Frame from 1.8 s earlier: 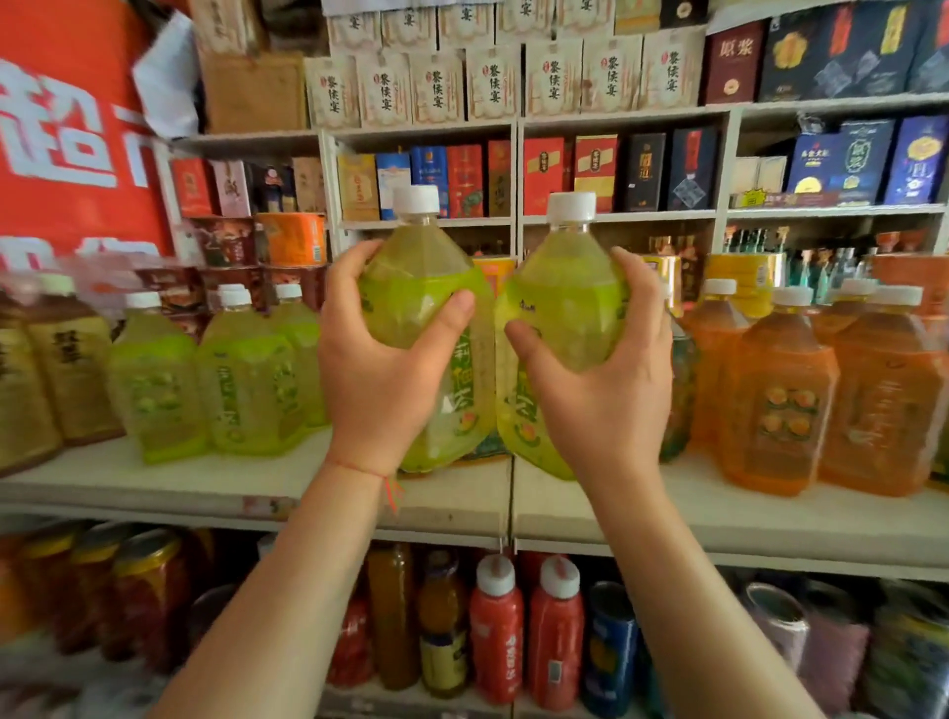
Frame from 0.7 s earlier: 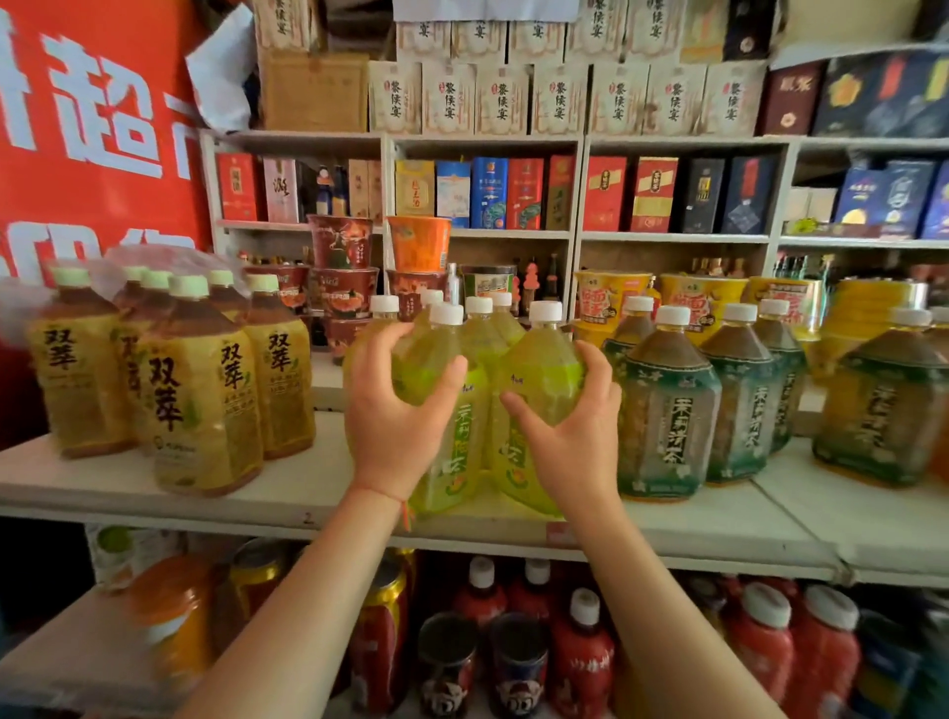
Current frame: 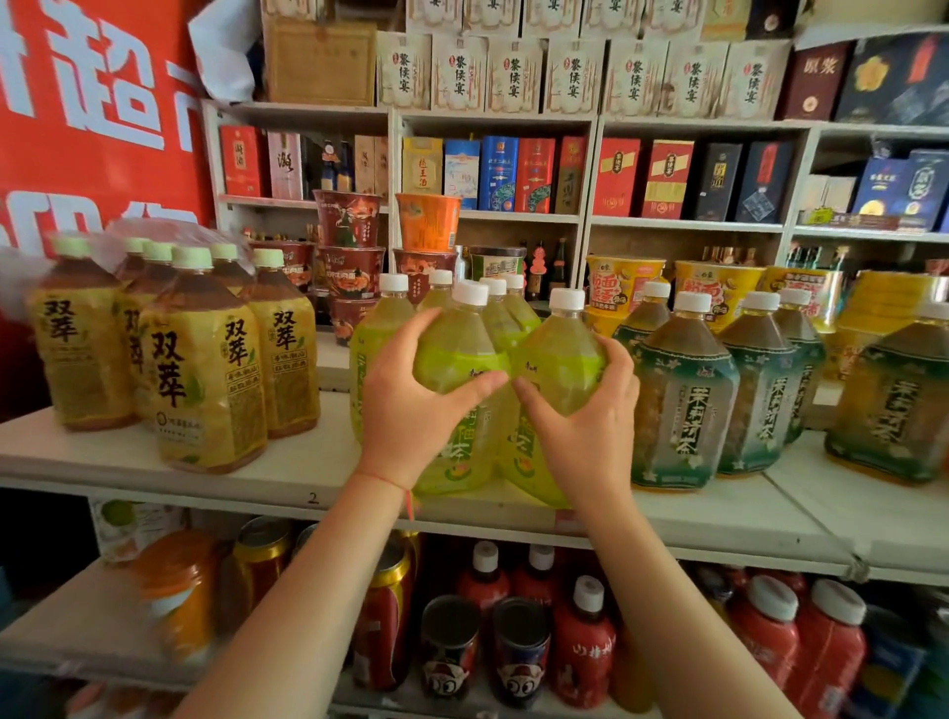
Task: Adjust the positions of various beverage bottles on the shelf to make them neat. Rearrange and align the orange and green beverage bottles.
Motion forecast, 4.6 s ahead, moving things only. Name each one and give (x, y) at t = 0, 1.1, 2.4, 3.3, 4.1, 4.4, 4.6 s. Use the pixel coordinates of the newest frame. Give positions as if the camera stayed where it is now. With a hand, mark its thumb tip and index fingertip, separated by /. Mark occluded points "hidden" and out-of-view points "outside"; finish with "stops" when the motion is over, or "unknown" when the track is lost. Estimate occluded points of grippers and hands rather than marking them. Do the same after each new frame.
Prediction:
lime green tea bottle: (460, 393) (421, 392) stops
lime green tea bottle: (559, 397) (541, 407) stops
dark green jasmine tea bottle: (684, 397) (678, 386) (801, 407) (762, 401) (747, 396) stops
dark green jasmine tea bottle: (642, 323) (642, 323) (642, 323) (651, 373) (676, 384) stops
dark green jasmine tea bottle: (756, 388) (756, 388) (817, 360) (782, 325) stops
left hand: (503, 370)/(442, 310) (706, 392)/(687, 352) (762, 338)/(765, 350) (694, 360)/(684, 307) outside outside outside
right hand: (520, 380)/(604, 334) (649, 400)/(721, 324) (910, 383)/(940, 319) (734, 357)/(735, 331) outside outside outside

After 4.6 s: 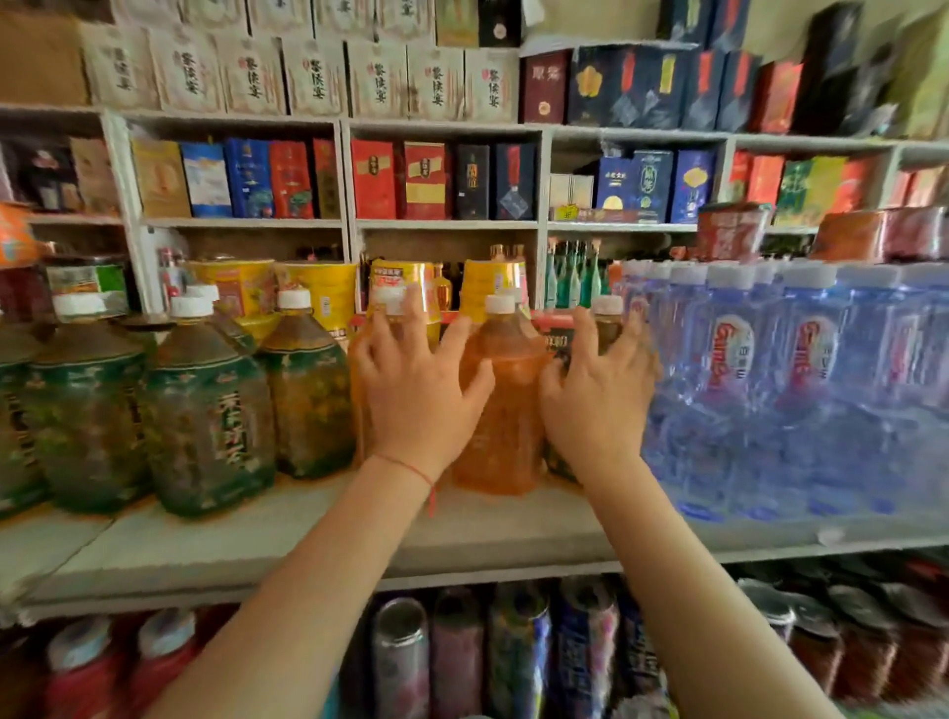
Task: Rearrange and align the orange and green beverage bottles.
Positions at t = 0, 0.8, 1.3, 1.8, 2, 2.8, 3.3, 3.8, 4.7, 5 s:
dark green jasmine tea bottle: (593, 388) (585, 416) (479, 410) (77, 383) (4, 399) (84, 434) (54, 436) stops
orange honey tea bottle: (397, 397) (408, 404) (412, 400) (416, 397) (416, 397) (416, 397) (416, 397) (395, 413) (381, 411) (343, 407)
orange honey tea bottle: (500, 397) (500, 397) (500, 397) (500, 397) (500, 397) (500, 397) (500, 397) (500, 397) (541, 412) (497, 407)
left hand: (482, 360)/(457, 328) (472, 362)/(444, 359) (483, 354)/(483, 330) (84, 418)/(45, 331) outside (52, 430)/(2, 352) (98, 335)/(138, 344) (408, 321)/(383, 294) (424, 354)/(362, 296) (321, 326)/(370, 264)
right hand: (564, 362)/(584, 311) (553, 345)/(574, 372) (478, 286)/(492, 332) (21, 206)/(47, 291) outside outside/(40, 326) (278, 316)/(303, 271) (418, 346)/(410, 300) (496, 389)/(539, 323) (461, 384)/(489, 317)

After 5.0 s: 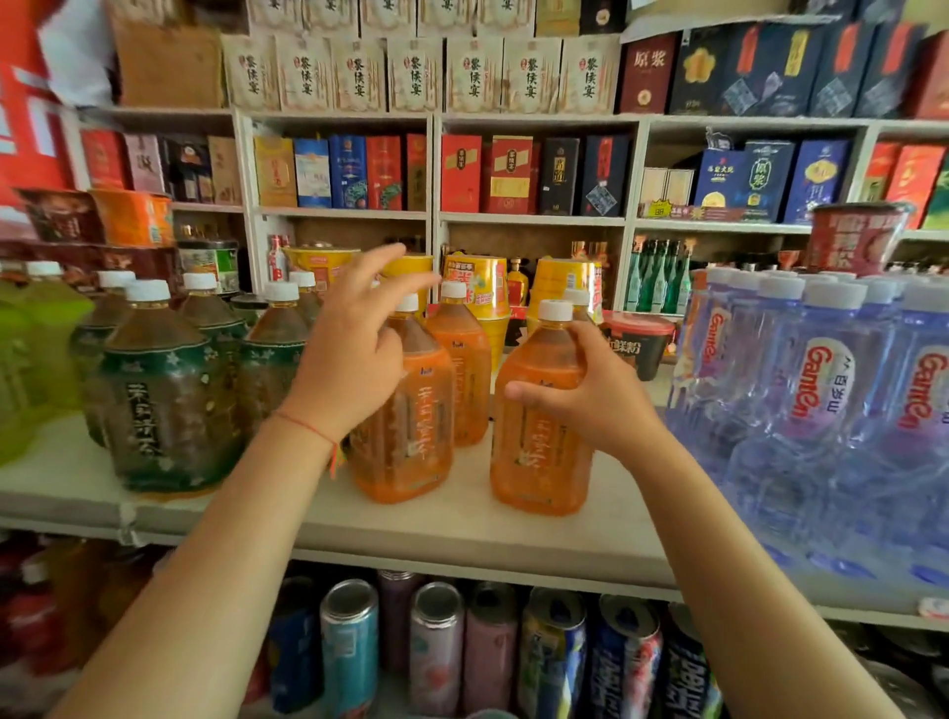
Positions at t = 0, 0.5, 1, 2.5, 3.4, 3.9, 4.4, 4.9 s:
orange honey tea bottle: (402, 403) (402, 403) (402, 403) (402, 403) (402, 403) (402, 403) (362, 406) (364, 407)
orange honey tea bottle: (546, 412) (494, 421) (494, 420) (620, 436) (629, 434) (646, 433) stops
orange honey tea bottle: (578, 311) (570, 378) (571, 374) (589, 367) stops
left hand: (382, 318)/(431, 262) (538, 331)/(518, 288) (534, 330)/(517, 299) (642, 358)/(615, 354) (634, 362)/(633, 371) (456, 324)/(423, 285) (395, 359)/(398, 331) (388, 360)/(391, 332)
right hand: (507, 385)/(547, 320) (583, 335)/(584, 314) (522, 351)/(603, 313) (698, 361)/(645, 366) (698, 373)/(630, 396) (526, 385)/(513, 341) (452, 342)/(448, 298) (419, 359)/(454, 301)

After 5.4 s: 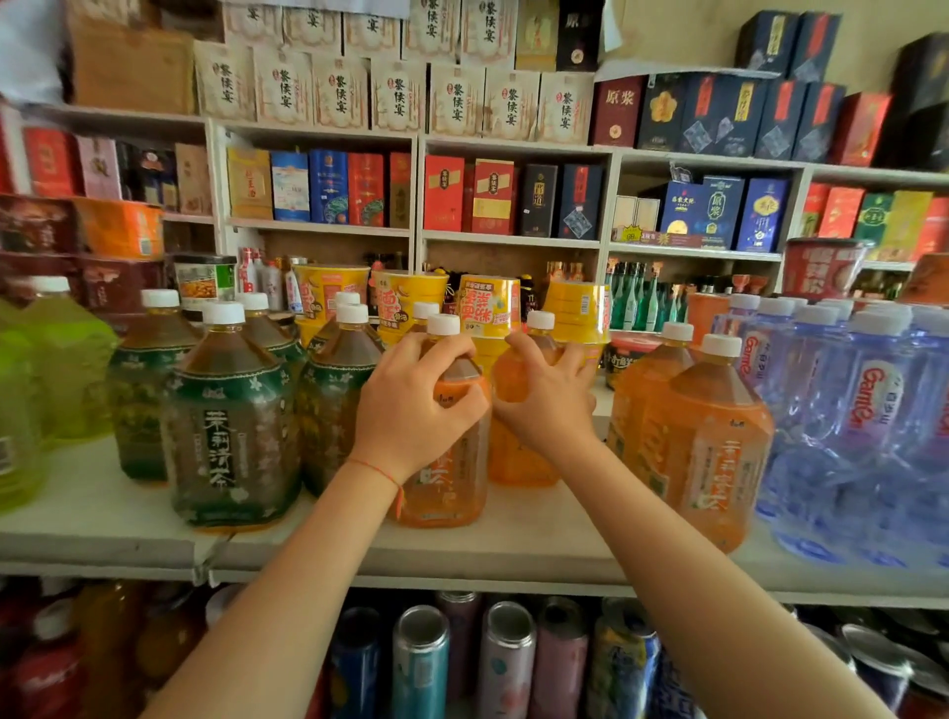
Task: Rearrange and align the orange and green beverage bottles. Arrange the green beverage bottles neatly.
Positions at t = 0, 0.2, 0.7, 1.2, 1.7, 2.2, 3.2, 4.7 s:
dark green jasmine tea bottle: (344, 400) (344, 400) (344, 400) (344, 400) (344, 400) (344, 400) (339, 412) (426, 428)
dark green jasmine tea bottle: (421, 329) (421, 329) (421, 329) (421, 329) (421, 329) (421, 329) (424, 389) (409, 364)
orange honey tea bottle: (443, 427) (444, 420) (484, 438) (549, 439) (559, 439) (570, 439) (584, 438) (584, 438)
orange honey tea bottle: (529, 400) (535, 403) (539, 366) stops
left hand: (478, 381)/(473, 352) (480, 375)/(475, 348) (522, 389)/(526, 358) (560, 383)/(521, 371) (573, 384)/(548, 374) (586, 383)/(558, 379) (384, 375)/(356, 338) (426, 371)/(395, 349)
right hand: (486, 392)/(513, 329) (490, 393)/(517, 328) (570, 386)/(594, 361) (606, 389)/(552, 409) (616, 390)/(563, 407) (631, 393)/(589, 392) (392, 398)/(461, 351) (473, 377)/(464, 389)

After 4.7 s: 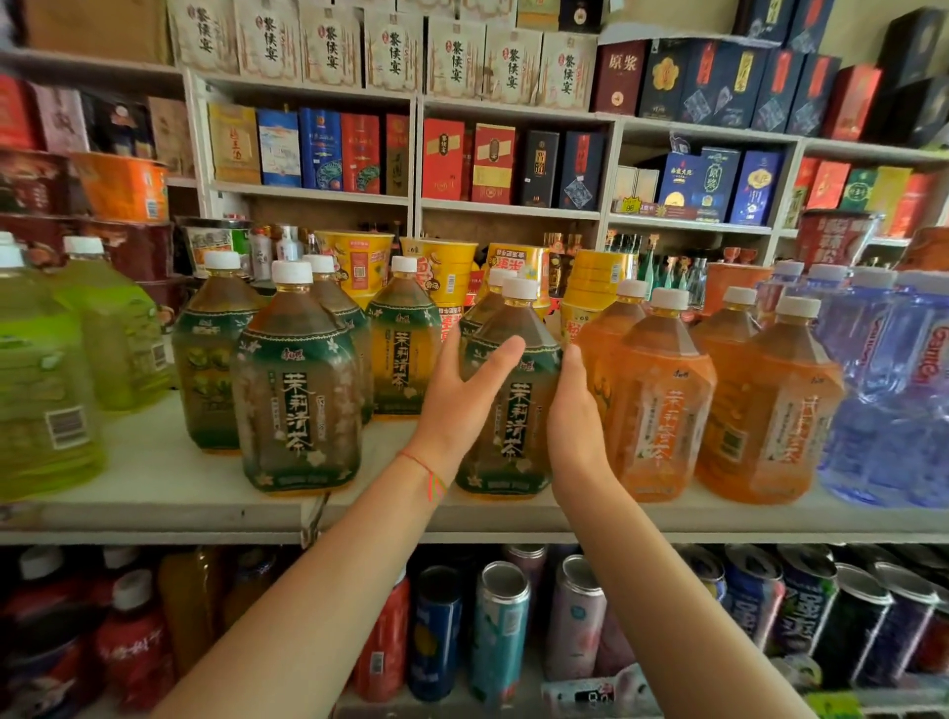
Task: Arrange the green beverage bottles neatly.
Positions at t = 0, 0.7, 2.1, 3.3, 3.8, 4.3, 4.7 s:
dark green jasmine tea bottle: (341, 319) hidden (301, 326) (300, 342) stops
dark green jasmine tea bottle: (402, 341) (402, 341) (395, 337) (389, 347) (364, 333) stops
dark green jasmine tea bottle: (298, 383) (298, 383) (298, 383) (169, 377) (173, 373) (378, 387) (404, 385)
left hand: (530, 335)/(469, 315) (418, 320)/(399, 280) (318, 369)/(340, 320) (181, 340)/(105, 300) (100, 352)/(123, 313) (312, 392)/(324, 334) (350, 395)/(343, 336)
right hand: (571, 340)/(536, 355) (513, 347)/(533, 290) (355, 342)/(388, 271) (325, 372)/(352, 293) (92, 430)/(185, 316) (333, 383)/(413, 336) (377, 387)/(440, 345)

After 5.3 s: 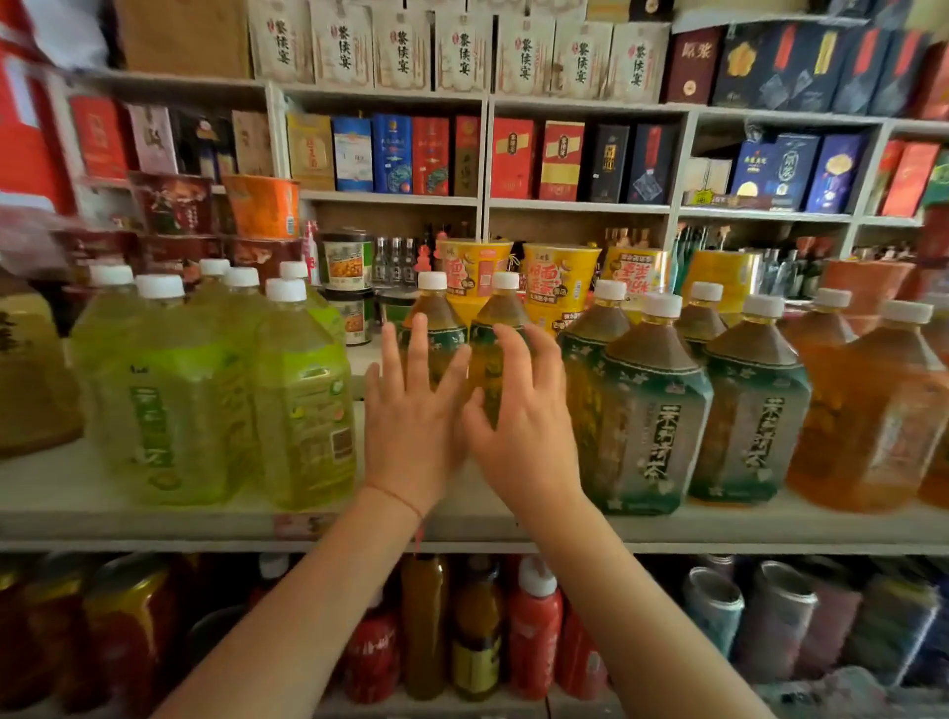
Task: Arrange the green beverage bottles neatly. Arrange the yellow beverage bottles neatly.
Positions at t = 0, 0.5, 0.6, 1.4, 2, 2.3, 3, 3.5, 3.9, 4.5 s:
lime green tea bottle: (301, 397) (301, 397) (301, 397) (301, 397) (301, 397) (301, 397) (301, 397) (301, 397) (301, 397) (336, 372)
dark green jasmine tea bottle: (497, 348) (495, 359) (496, 358) (480, 366) (455, 326) stops
dark green jasmine tea bottle: (432, 348) (423, 353) (418, 355) (410, 374) (408, 379) (447, 395) (468, 386) (477, 397) stops
left hand: (469, 399)/(460, 343) (464, 373)/(457, 309) (463, 380)/(452, 314) (466, 398)/(442, 317) (462, 380)/(440, 312) (420, 396)/(412, 347) (407, 333)/(459, 352) (429, 333)/(447, 341) (221, 347)/(203, 304) (210, 375)/(192, 324)
right hand: (480, 385)/(504, 324) (470, 357)/(498, 298) (468, 362)/(499, 301) (462, 369)/(501, 299) (508, 376)/(512, 347) (437, 370)/(498, 343) (426, 395)/(490, 372) (446, 374)/(513, 355) (325, 419)/(345, 355) (334, 393)/(393, 336)

